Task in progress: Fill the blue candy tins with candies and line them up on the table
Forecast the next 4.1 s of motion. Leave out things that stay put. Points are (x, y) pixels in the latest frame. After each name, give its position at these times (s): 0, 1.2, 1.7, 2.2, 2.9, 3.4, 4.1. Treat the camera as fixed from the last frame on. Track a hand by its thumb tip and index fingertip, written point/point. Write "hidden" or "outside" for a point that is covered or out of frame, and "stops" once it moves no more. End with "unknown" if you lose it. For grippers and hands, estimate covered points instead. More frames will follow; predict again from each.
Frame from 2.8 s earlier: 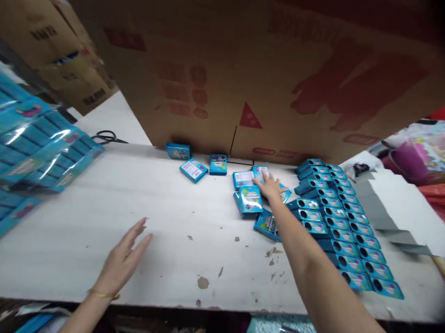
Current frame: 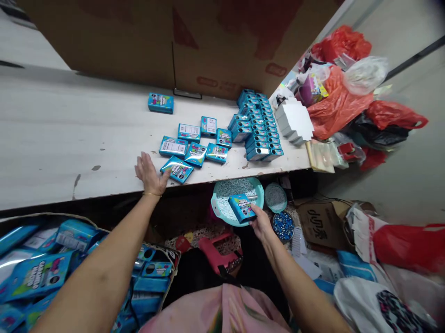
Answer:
blue candy tin: (242, 208) hidden hidden (269, 222) (236, 233) (221, 216) (221, 211)
narrow metal scoop: (251, 196) (251, 196) (251, 196) (251, 196) (251, 196) (245, 194) (227, 194)

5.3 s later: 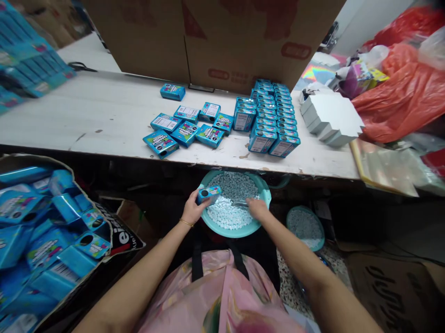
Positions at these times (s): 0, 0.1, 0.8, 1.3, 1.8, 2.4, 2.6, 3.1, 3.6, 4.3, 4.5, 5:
blue candy tin: (209, 194) (206, 193) (213, 198) (213, 199) (200, 193) (214, 199) (214, 200) (209, 202) (194, 196) (212, 200) (211, 199) (226, 150)
narrow metal scoop: (239, 204) (230, 202) (235, 197) (238, 195) (224, 201) (233, 198) (231, 197) (246, 203) (218, 196) (231, 198) (230, 196) (227, 199)
left hand: (209, 200)/(204, 189) (208, 199)/(204, 190) (218, 204)/(216, 194) (216, 205)/(215, 194) (202, 198)/(198, 193) (218, 205)/(217, 194) (217, 206)/(217, 194) (208, 207)/(206, 196) (196, 202)/(191, 195) (217, 204)/(215, 194) (216, 204)/(214, 194) (227, 155)/(222, 148)
right hand: (250, 206)/(247, 203) (235, 208)/(232, 204) (253, 206)/(245, 200) (256, 200)/(250, 194) (229, 210)/(224, 204) (248, 205)/(240, 198) (244, 201)/(240, 199) (257, 205)/(252, 201) (229, 206)/(226, 199) (246, 202)/(242, 200) (245, 200)/(241, 198) (242, 206)/(239, 201)

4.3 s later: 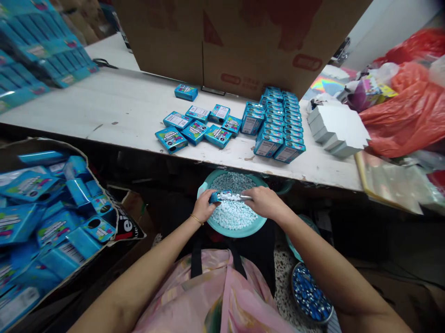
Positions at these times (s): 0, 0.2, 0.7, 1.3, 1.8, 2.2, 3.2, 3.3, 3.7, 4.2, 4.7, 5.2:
blue candy tin: (215, 197) (214, 197) (233, 150) (250, 131) stops
blue candy tin: (218, 136) (218, 136) (218, 136) (220, 132) (217, 160) (197, 195) (217, 197) (217, 197) (218, 196) (208, 188) (215, 194) (218, 196)
narrow metal scoop: (233, 197) (233, 195) (230, 198) (226, 206) (231, 210) (245, 199) (235, 197) (235, 197) (240, 194) (225, 200) (238, 193) (238, 193)
left hand: (219, 202)/(219, 192) (218, 202)/(218, 192) (234, 155)/(230, 148) (230, 147)/(226, 129) (213, 173)/(223, 153) (197, 194)/(198, 188) (222, 202)/(222, 191) (223, 203)/(223, 191) (221, 202)/(222, 190) (211, 194)/(208, 186) (219, 199)/(219, 188) (222, 201)/(223, 190)
right hand: (248, 201)/(245, 199) (248, 199)/(244, 197) (244, 206)/(241, 202) (240, 214)/(235, 209) (245, 216)/(241, 211) (255, 202)/(250, 199) (251, 202)/(246, 196) (251, 201)/(247, 197) (256, 196)/(253, 194) (228, 208)/(226, 203) (252, 202)/(247, 195) (252, 196)/(249, 193)

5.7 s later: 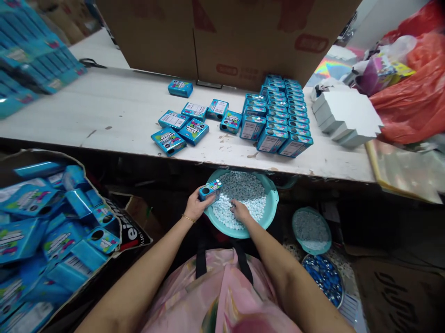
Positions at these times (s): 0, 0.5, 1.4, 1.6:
narrow metal scoop: (230, 201) (240, 195) (231, 202) (230, 203)
right hand: (232, 210)/(229, 204) (255, 204)/(250, 196) unknown

